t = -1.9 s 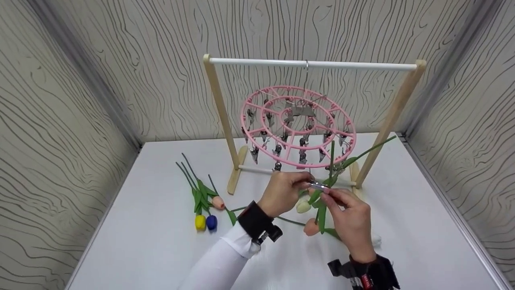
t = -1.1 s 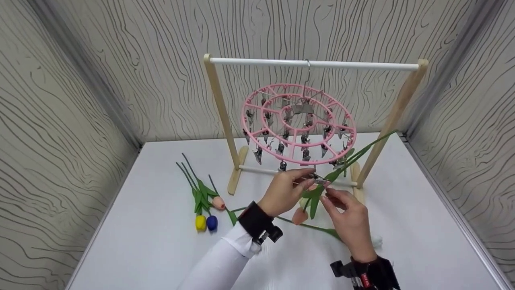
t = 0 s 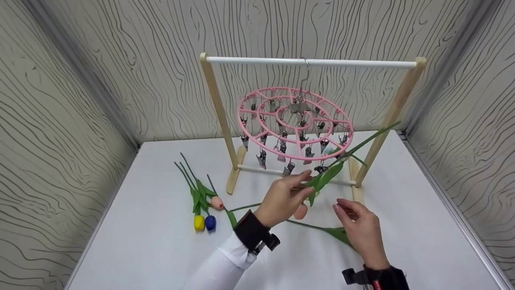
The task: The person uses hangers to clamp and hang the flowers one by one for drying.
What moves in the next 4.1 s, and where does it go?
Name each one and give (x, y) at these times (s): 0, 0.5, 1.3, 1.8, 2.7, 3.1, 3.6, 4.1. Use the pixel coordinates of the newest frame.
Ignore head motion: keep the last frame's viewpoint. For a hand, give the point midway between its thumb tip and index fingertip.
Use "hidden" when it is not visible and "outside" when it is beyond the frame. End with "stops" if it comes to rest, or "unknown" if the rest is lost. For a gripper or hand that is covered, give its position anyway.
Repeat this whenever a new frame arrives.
light blue tulip: (329, 230) (329, 230) (328, 230) (327, 234) (303, 237) (289, 241) (288, 239) (299, 238)
left hand: (317, 188) (279, 220) (264, 237) (258, 242) (275, 245) (289, 243) (295, 239) (277, 179)
right hand: (341, 210) (342, 229) (335, 239) (335, 243) (309, 246) (296, 251) (295, 251) (303, 249)

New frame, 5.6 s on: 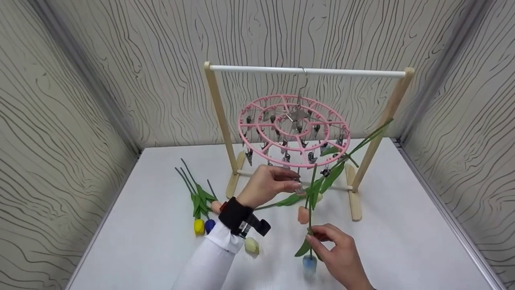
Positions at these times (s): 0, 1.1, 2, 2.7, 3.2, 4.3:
light blue tulip: (310, 226) (318, 198) (316, 196) (317, 195) (319, 188) (312, 182)
right hand: (313, 239) (318, 210) (315, 206) (316, 207) (322, 212) unknown

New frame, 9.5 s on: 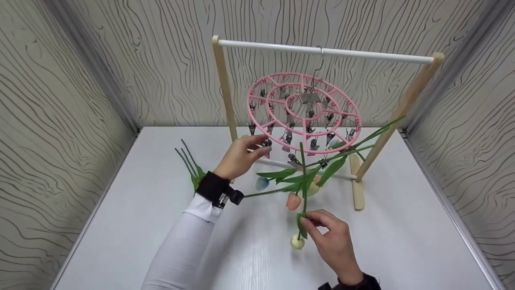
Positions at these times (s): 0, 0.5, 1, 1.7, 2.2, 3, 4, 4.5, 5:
cream white tulip: (303, 212) (305, 212) (305, 212) (309, 209) (321, 204) (324, 189) (320, 187) (321, 176) (321, 173)
left hand: (276, 152) (284, 157) (290, 163) (301, 177) (305, 182) (308, 186) (311, 184) (309, 176) (308, 174)
right hand: (306, 225) (306, 226) (306, 226) (310, 223) (318, 218) (321, 202) (317, 201) (320, 206) (332, 215)

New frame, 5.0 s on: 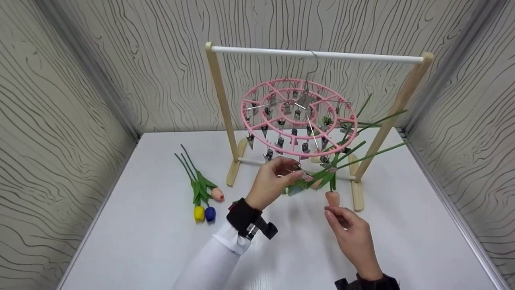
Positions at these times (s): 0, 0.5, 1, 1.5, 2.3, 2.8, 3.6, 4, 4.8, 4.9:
cream white tulip: (313, 176) (307, 173) (251, 137) stops
yellow tulip: (195, 184) (195, 184) (195, 184) (195, 184) (195, 187) (201, 187) (221, 193) (232, 203) (206, 199) (204, 195)
dark blue tulip: (200, 184) (200, 184) (200, 184) (200, 184) (200, 184) (204, 186) (225, 195) (238, 204) (228, 201) (228, 201)
left hand: (306, 176) (296, 174) (274, 183) (221, 196) (202, 194) (211, 198) (237, 201) (247, 209) (218, 208) (216, 204)
right hand: (331, 217) (335, 220) (343, 225) (352, 234) (351, 238) (350, 239) (327, 233) (300, 227) stops

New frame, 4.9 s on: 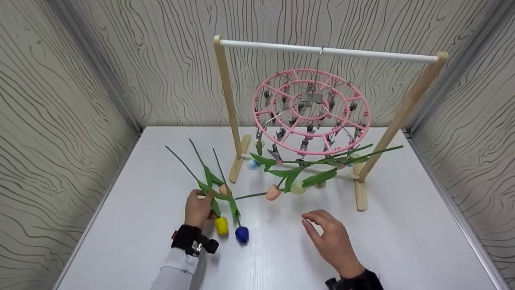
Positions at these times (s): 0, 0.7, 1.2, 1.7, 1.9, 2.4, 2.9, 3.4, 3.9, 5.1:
yellow tulip: (207, 190) (243, 201) (284, 219) (297, 219) (304, 218) (306, 222) (299, 218) (293, 216) (287, 210) (284, 184)
left hand: (218, 200) (263, 216) (299, 240) (302, 237) (299, 234) (310, 229) (309, 229) (303, 227) (298, 217) (294, 192)
right hand: (307, 226) (302, 224) (298, 228) (301, 231) (307, 230) (309, 235) (305, 233) (359, 174) (345, 168) (330, 181)

